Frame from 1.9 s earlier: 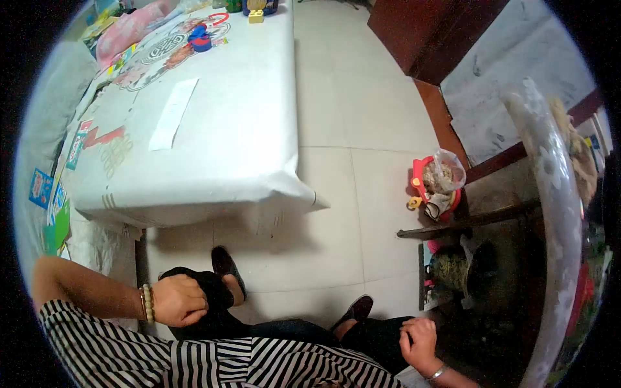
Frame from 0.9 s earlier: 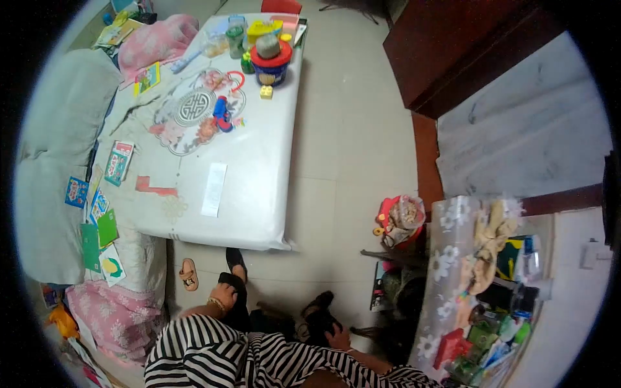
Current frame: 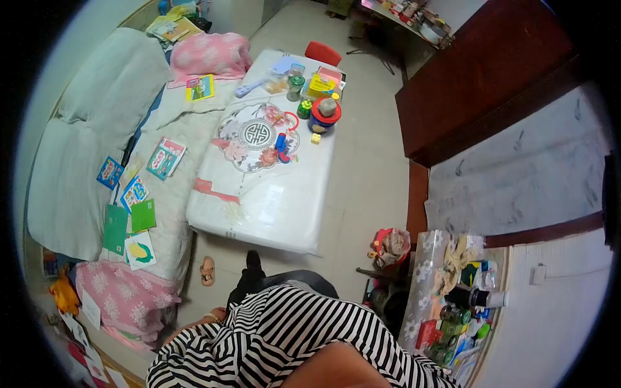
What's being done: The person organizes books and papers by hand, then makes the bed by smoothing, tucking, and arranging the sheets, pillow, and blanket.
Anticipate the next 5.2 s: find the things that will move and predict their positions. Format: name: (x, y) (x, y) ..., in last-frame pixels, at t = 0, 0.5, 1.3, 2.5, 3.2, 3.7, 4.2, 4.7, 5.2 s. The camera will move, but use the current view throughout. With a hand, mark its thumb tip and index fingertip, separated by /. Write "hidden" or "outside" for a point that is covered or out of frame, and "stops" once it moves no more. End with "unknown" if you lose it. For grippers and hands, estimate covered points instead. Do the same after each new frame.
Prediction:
pink and white writing workbook: (177, 148) (177, 148) (177, 148) (177, 148) (177, 148) (177, 148) (177, 148) (173, 146) (164, 146)
left hand: (230, 311)/(226, 309) (198, 257)/(199, 264) (225, 338)/(224, 340) (162, 314)/(163, 320) (151, 312)/(151, 311) (133, 301)/(134, 302) (127, 295)/(130, 297) (140, 300)/(144, 304) (122, 243)/(121, 237)
right hand: (342, 304)/(339, 305) (335, 299)/(331, 302) (340, 277)/(338, 280) (276, 280)/(279, 284) (209, 224)/(214, 226) (170, 260)/(176, 262) (179, 202)/(182, 206) (174, 162)/(178, 167) (166, 163)/(166, 163)

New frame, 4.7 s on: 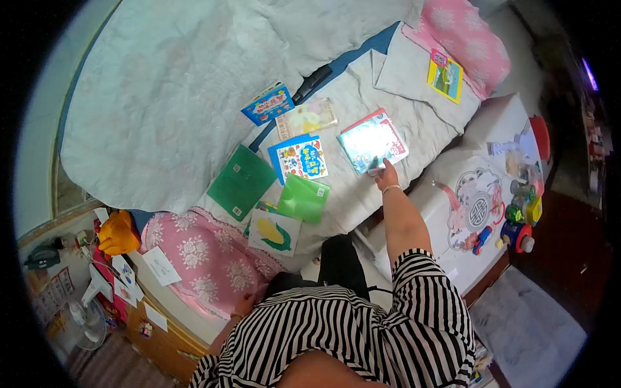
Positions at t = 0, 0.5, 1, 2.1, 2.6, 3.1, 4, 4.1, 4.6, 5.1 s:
large dark green reading book: (242, 181) (242, 181) (239, 179) (229, 199) (235, 227) (227, 225) (280, 292) (290, 300) (347, 293) (414, 271)
pink and white writing workbook: (392, 136) (385, 133) (376, 154) (375, 166) (387, 163) (334, 180) (288, 247) (293, 245) (372, 252) (443, 253)
light turquoise activity book: (367, 144) (360, 140) (356, 160) (353, 177) (361, 181) (372, 190) stops
left hand: (255, 296)/(254, 295) (253, 218)/(251, 206) (255, 200)/(257, 187) (205, 216)/(201, 203) (221, 243)/(214, 232) (205, 240)/(203, 228) (240, 258)/(245, 244) (244, 262)/(248, 236) (336, 248)/(341, 236) (314, 231)/(317, 223)
right hand: (383, 160)/(379, 163) (376, 158)/(375, 157) (364, 184)/(365, 177) (367, 203)/(368, 195) (388, 207)/(390, 198) (363, 235)/(362, 218) (325, 283)/(336, 257) (331, 286)/(339, 257) (383, 288)/(386, 273) (439, 281)/(444, 274)

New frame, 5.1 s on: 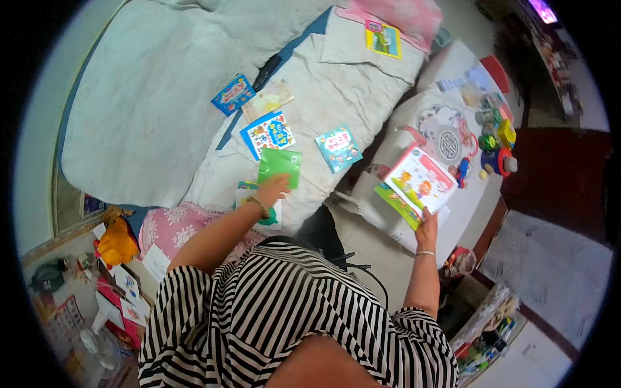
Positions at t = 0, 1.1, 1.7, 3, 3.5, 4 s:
corn drawing on white paper: (268, 213) (263, 209) (252, 209) (290, 151) (291, 185) (235, 211)
teal-green activity book: hidden (253, 185) hidden (226, 189) (222, 215) (243, 249)
left hand: (286, 180)/(289, 176) (240, 209)/(230, 199) (228, 207)/(227, 203) (205, 204)/(211, 203) (197, 216)/(199, 216) (215, 227)/(216, 222)
right hand: (426, 208)/(429, 202) (324, 195)/(326, 191) (308, 195)/(310, 193) (306, 172)/(303, 166) (310, 190)/(308, 186) (242, 218)/(240, 217)

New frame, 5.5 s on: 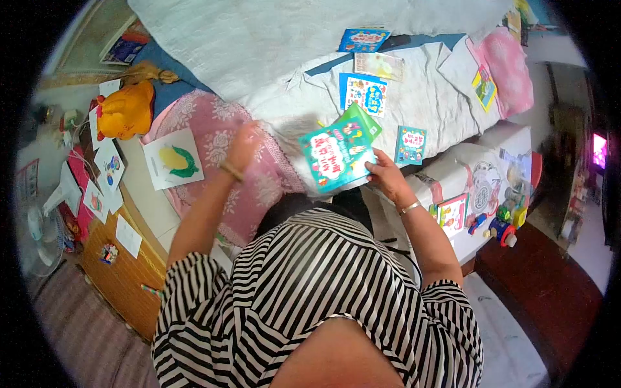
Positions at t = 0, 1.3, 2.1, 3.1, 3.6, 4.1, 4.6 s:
light turquoise activity book: (410, 145) (410, 145) (410, 145) (405, 133) (368, 96) (364, 91) (377, 95)
teal-green activity book: (339, 155) (329, 132) (351, 153) hidden hidden hidden hidden
bright green booklet: (361, 120) (380, 120) (352, 129) (320, 138) (311, 140) (310, 139) (342, 107)
blue and white picture book: (366, 94) (366, 94) (366, 94) (366, 94) (366, 94) (346, 81) hidden
left hand: (263, 134)/(259, 124) (313, 133)/(312, 130) (339, 128)/(339, 124) (311, 143)/(306, 141) (304, 146)/(296, 146) (302, 145)/(297, 145) (333, 115)/(326, 109)
right hand: (368, 164)/(366, 151) (388, 133)/(385, 133) (370, 136)/(367, 134) (410, 142)/(409, 139) (371, 105)/(369, 106) (364, 100)/(363, 99) (367, 112)/(364, 110)

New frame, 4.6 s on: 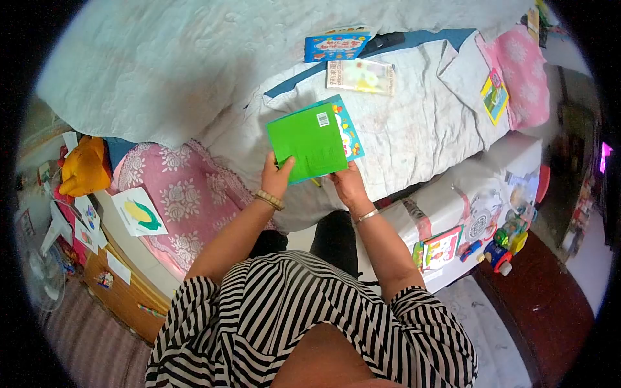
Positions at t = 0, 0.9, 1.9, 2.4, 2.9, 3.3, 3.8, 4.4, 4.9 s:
teal-green activity book: hidden hidden hidden hidden hidden hidden hidden (395, 310) (380, 320)
bright green booklet: (307, 143) (335, 146) (364, 155) (368, 174) (369, 241) (395, 307) (392, 342) (359, 302) (343, 321)
plain blue booklet: hidden hidden hidden (370, 153) (371, 216) (398, 319) (408, 355) hidden hidden
left hand: (292, 160)/(285, 149) (281, 142)/(260, 118) (345, 159)/(341, 143) (341, 199)/(349, 161) (316, 258)/(340, 267) (329, 341)/(366, 361) (345, 363)/(374, 371) (336, 285)/(359, 256) (335, 297)/(361, 269)
right hand: (333, 158)/(330, 151) (343, 153)/(342, 142) (361, 161)/(357, 148) (360, 179)/(357, 160) (368, 230)/(365, 196) (380, 274)/(377, 254) (402, 314)/(400, 301) (400, 348)/(395, 314) (363, 374)/(404, 340)

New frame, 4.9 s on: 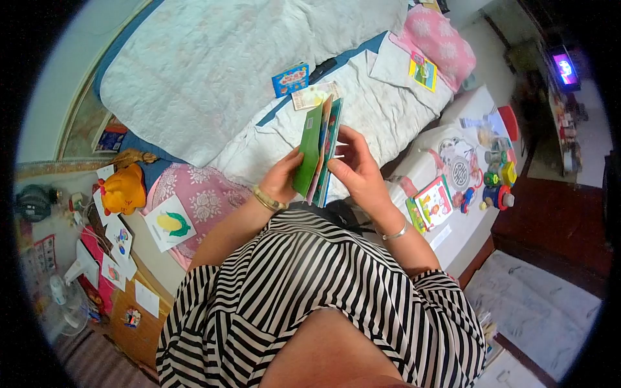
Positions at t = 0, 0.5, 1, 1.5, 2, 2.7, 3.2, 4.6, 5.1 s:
teal-green activity book: (331, 145) (316, 141) (316, 140) (309, 147) (300, 152) (328, 150) (349, 149) hidden hidden
bright green booklet: (309, 150) (303, 142) (305, 139) (298, 146) (290, 148) (276, 143) (319, 145) (293, 171) (292, 160)
plain blue booklet: hidden hidden (319, 145) (309, 151) (305, 156) (318, 158) hidden hidden (287, 140)
blue activity book with red title: (290, 81) (290, 81) (290, 81) (290, 81) (290, 81) (290, 81) (290, 81) (287, 80) (280, 110)
left hand: (305, 151)/(319, 143) (300, 149)/(322, 140) (300, 147)/(315, 147) (296, 151)/(309, 154) (289, 158)/(305, 158) (272, 152)/(287, 144) (303, 151)/(315, 142) (283, 189)/(283, 190) (277, 181)/(280, 181)
right hand: (329, 166)/(337, 130) (312, 167)/(325, 123) (315, 138)/(341, 95) (315, 136)/(328, 104) (316, 143)/(331, 117) (349, 151)/(357, 126) (325, 132)/(313, 128) (299, 79)/(291, 60) (287, 97)/(286, 99)

